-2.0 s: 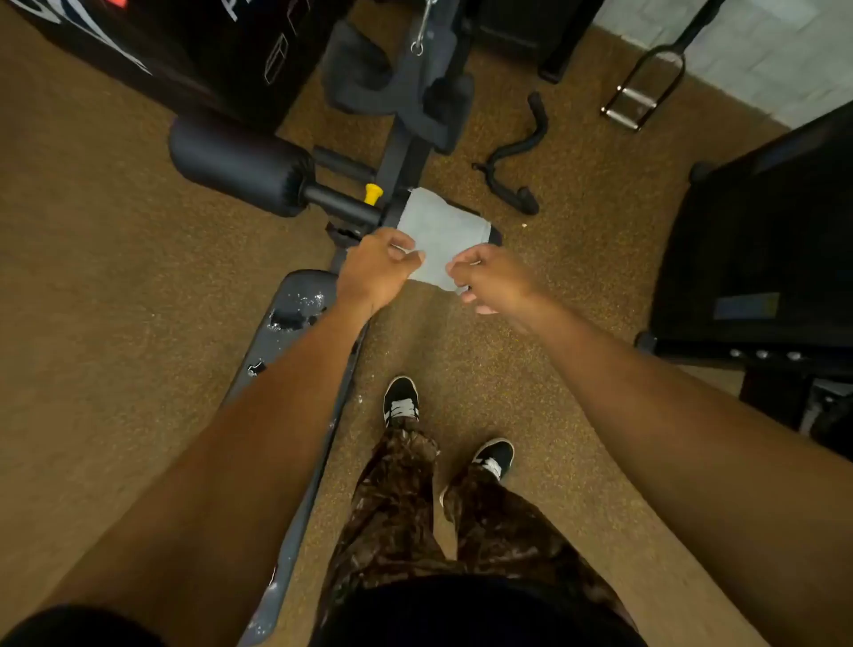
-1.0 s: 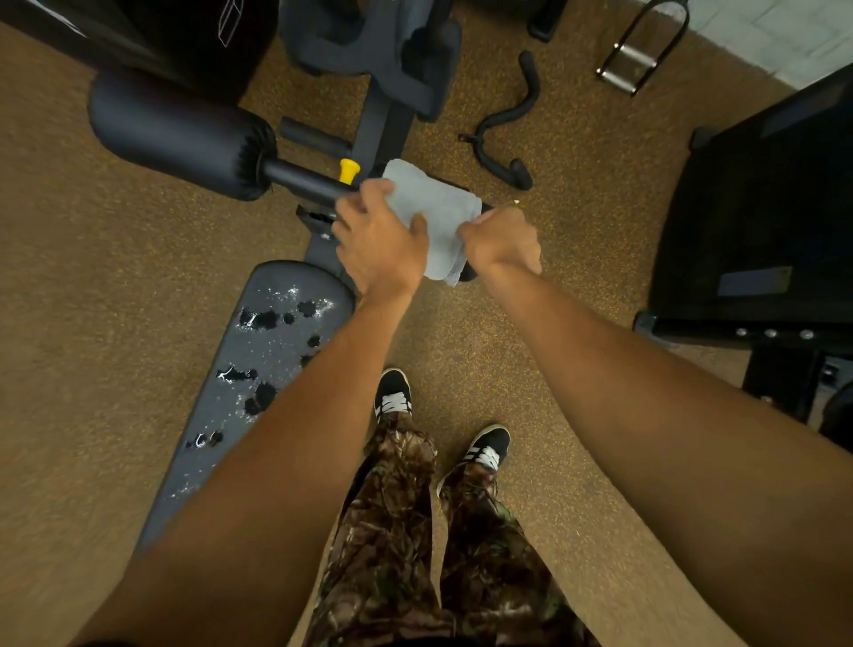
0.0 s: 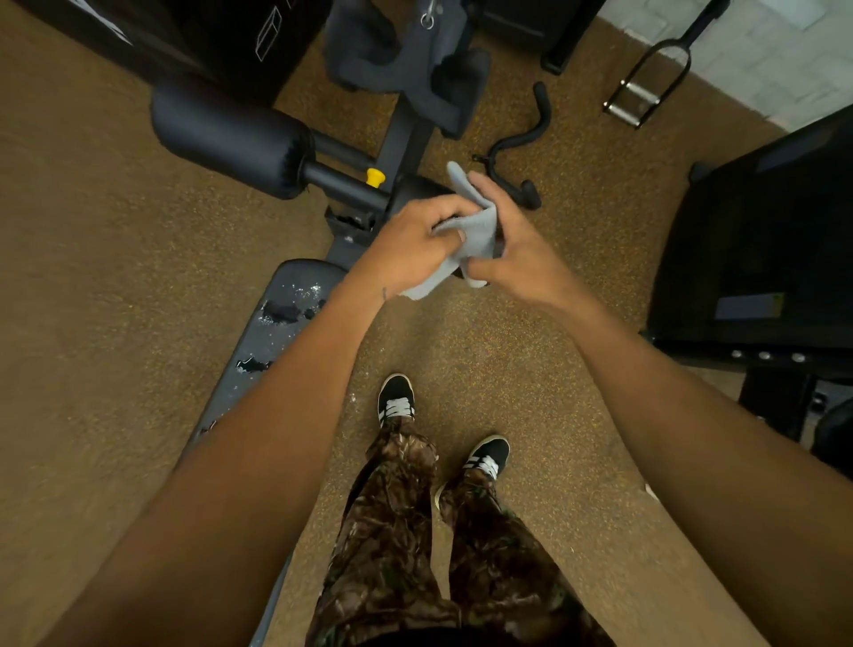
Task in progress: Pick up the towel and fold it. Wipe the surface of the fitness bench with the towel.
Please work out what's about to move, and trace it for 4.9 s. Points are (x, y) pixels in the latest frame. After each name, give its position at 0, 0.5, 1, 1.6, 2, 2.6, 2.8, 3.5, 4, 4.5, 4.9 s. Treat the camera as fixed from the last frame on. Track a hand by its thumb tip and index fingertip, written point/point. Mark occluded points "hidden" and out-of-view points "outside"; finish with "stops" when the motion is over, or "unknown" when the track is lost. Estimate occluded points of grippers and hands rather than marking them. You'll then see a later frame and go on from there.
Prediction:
light gray towel: (469, 233) (450, 367) (441, 467) (356, 434) (321, 414) (350, 349) (351, 330) (338, 341) (338, 331) (340, 327) (316, 291)
left hand: (456, 241)/(486, 222) (443, 342)/(463, 337) (421, 458)/(438, 434) (334, 455)/(334, 444) (316, 415)/(338, 409) (327, 401)/(328, 378) (336, 408)/(325, 375) (342, 406)/(320, 372) (342, 404)/(320, 370) (347, 405)/(318, 358) (346, 402)/(319, 357)
right hand: (462, 271)/(471, 178) (459, 367)/(447, 318) (462, 437)/(450, 407) (363, 410)/(383, 389) (312, 447)/(315, 413) (354, 345)/(348, 341) (355, 327)/(348, 323) (334, 369)/(319, 337) (335, 354)/(321, 324) (337, 350)/(325, 320) (304, 313)/(296, 281)

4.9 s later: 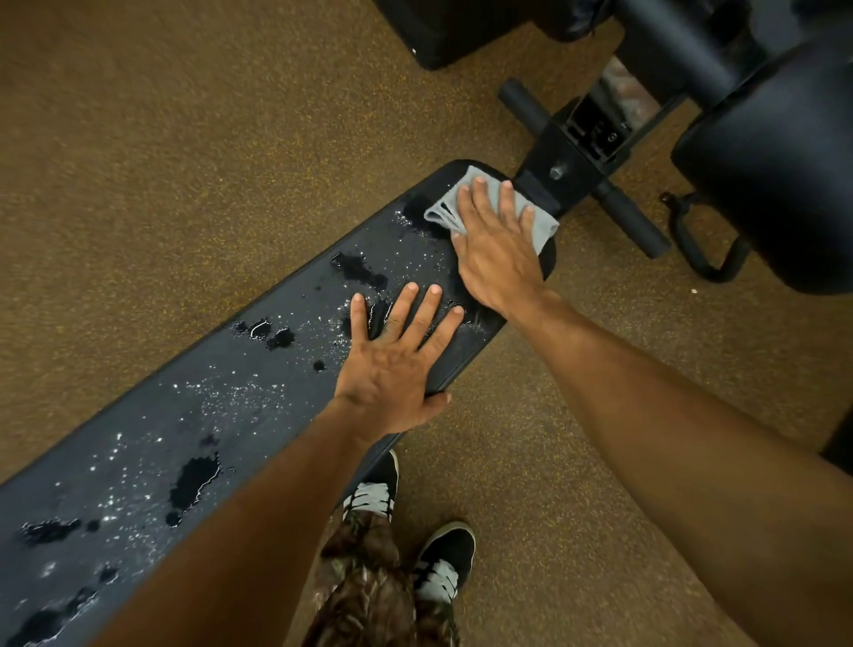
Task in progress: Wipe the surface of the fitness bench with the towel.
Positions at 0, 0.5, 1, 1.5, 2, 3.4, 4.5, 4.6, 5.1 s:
light gray towel: (492, 211) (478, 188) (482, 193) (518, 235) (508, 217) (471, 156) (514, 269) (494, 292) (478, 262)
left hand: (456, 389)/(455, 301) (456, 390)/(454, 302) (456, 393)/(454, 302) (456, 392)/(455, 300) (455, 394)/(454, 302) (455, 394)/(455, 301) (450, 388)/(451, 304) (435, 365)/(428, 293) (389, 331)/(379, 281)
right hand: (460, 232)/(470, 186) (450, 203)/(459, 161) (475, 212)/(463, 161) (514, 265)/(513, 219) (525, 249)/(506, 199) (500, 176)/(472, 144) (511, 297)/(505, 243) (487, 326)/(481, 273) (466, 282)/(472, 228)

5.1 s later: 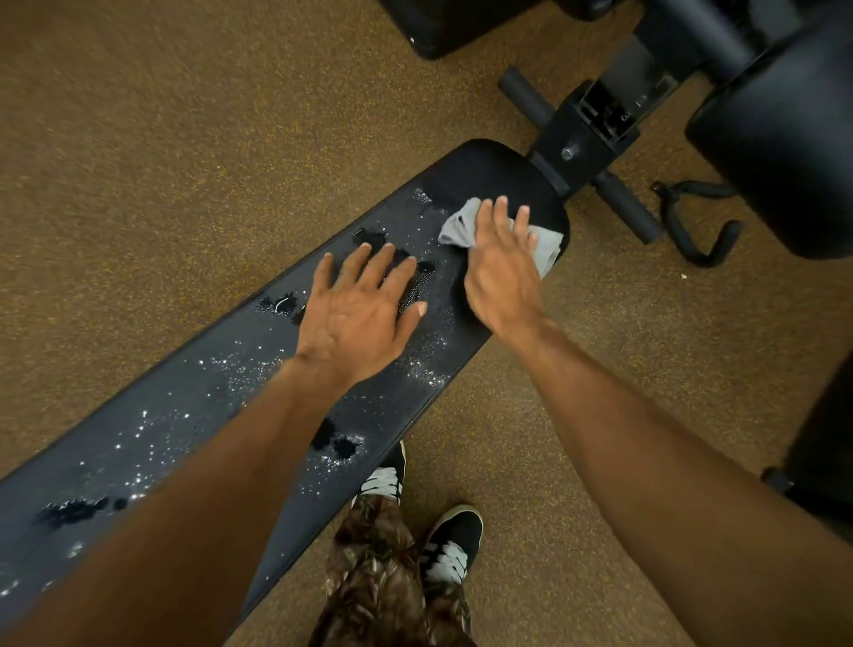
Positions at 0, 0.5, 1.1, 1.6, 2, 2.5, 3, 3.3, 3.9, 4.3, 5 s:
light gray towel: (498, 237) (485, 210) (499, 183) (468, 159) (416, 219) (424, 244) (440, 152) (353, 234) (377, 228) (404, 234) (405, 338)
left hand: (418, 302)/(405, 256) (425, 297)/(406, 237) (456, 358)/(420, 248) (456, 358)/(420, 248) (450, 334)/(415, 265) (347, 210)/(372, 193) (341, 291)/(351, 258) (317, 310)/(323, 308) (327, 310)/(329, 284) (338, 312)/(329, 272) (338, 311)/(331, 269)
right hand: (488, 257)/(493, 204) (504, 229)/(499, 189) (503, 208)/(497, 172) (487, 175)/(471, 139) (423, 243)/(391, 219) (426, 277)/(398, 245) (466, 157)/(445, 131) (350, 273)/(318, 240) (415, 259)/(360, 233) (425, 272)/(389, 247) (443, 370)/(385, 348)

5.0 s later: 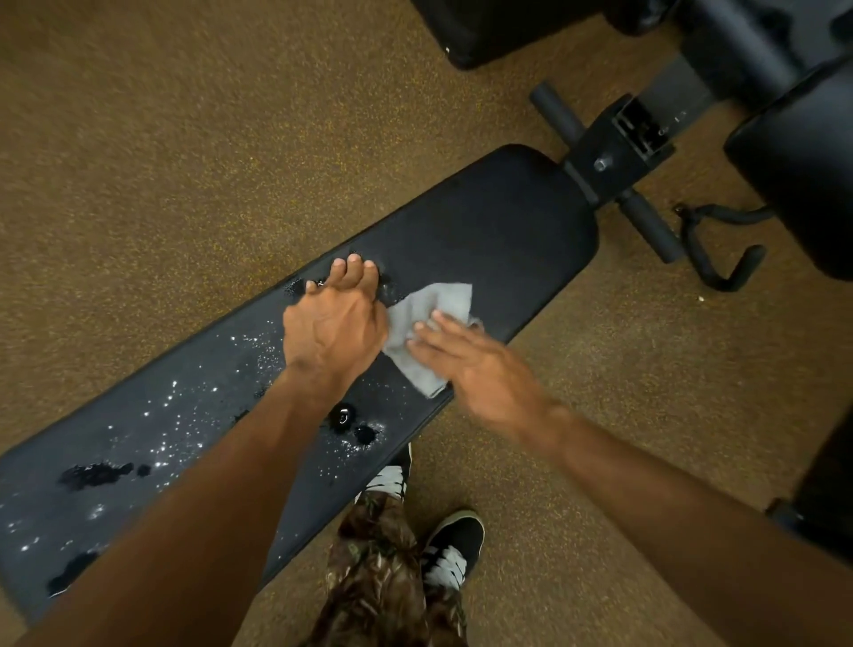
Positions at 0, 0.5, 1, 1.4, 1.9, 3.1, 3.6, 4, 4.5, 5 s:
light gray towel: (432, 331) (433, 387) (454, 357) (490, 271) (487, 237) (355, 289) (381, 286) (361, 276) (331, 261) (321, 253)
left hand: (370, 299)/(365, 258) (371, 300)/(363, 261) (372, 303)/(361, 264) (355, 309)/(366, 266) (332, 320)/(342, 279) (339, 316)/(322, 248) (354, 271)/(332, 240) (420, 357)/(347, 260) (318, 302)/(297, 255) (326, 306)/(298, 239)
right hand: (467, 365)/(412, 339) (459, 423)/(422, 388) (471, 393)/(441, 363) (484, 309)/(471, 263) (487, 264)/(481, 222) (378, 298)/(352, 281) (399, 259)/(394, 251) (376, 268)/(374, 262) (393, 276)/(388, 267) (415, 350)/(419, 258)

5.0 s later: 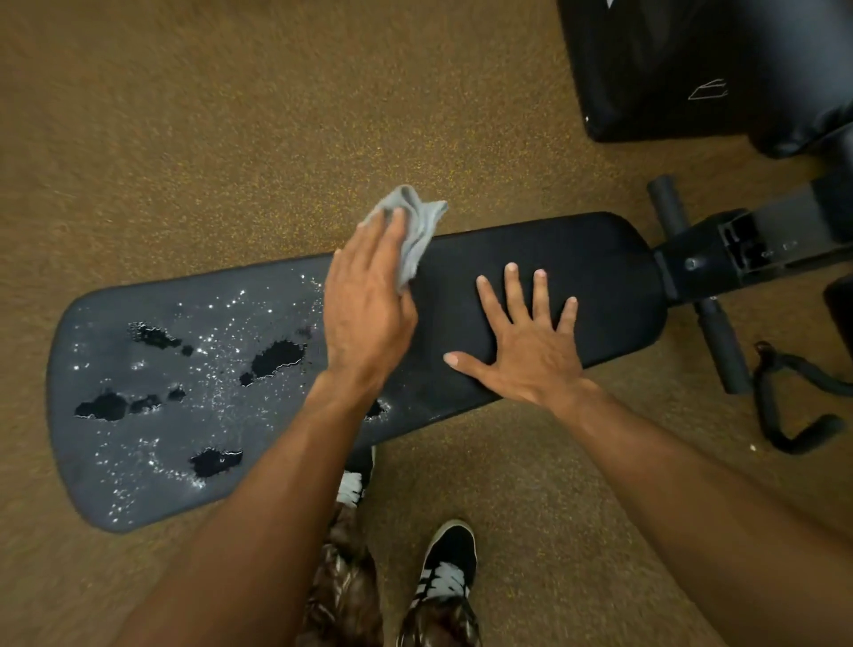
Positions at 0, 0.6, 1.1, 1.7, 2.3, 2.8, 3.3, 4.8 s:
light gray towel: (407, 233) (420, 281) (395, 265) (419, 261) (420, 277) (409, 294) (385, 263) (412, 334)
left hand: (391, 279)/(393, 214) (439, 314)/(442, 266) (408, 287)/(416, 239) (413, 282)/(425, 239) (420, 301)/(429, 254) (418, 326)/(417, 267) (381, 274)/(379, 231) (405, 369)/(415, 313)
right hand: (447, 353)/(485, 277) (441, 360)/(496, 274) (441, 359)/(494, 274) (440, 358)/(493, 274) (409, 386)/(471, 284) (410, 387)/(470, 288) (427, 386)/(473, 290) (463, 343)/(473, 292)

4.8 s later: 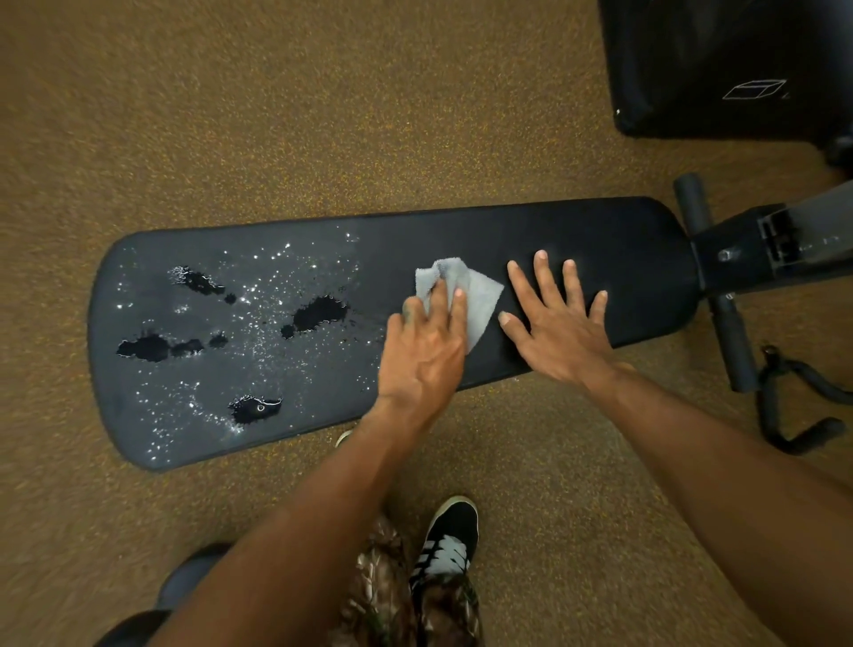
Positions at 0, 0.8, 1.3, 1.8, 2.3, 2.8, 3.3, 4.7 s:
light gray towel: (454, 299) (416, 349) (471, 350) (428, 336) (423, 350) (440, 386) (474, 381) (371, 393)
left hand: (445, 332)/(459, 278) (392, 392)/(424, 325) (458, 384)/(475, 328) (427, 365)/(428, 312) (409, 389)/(425, 326) (421, 427)/(447, 368) (454, 420)/(479, 362) (356, 442)/(367, 373)

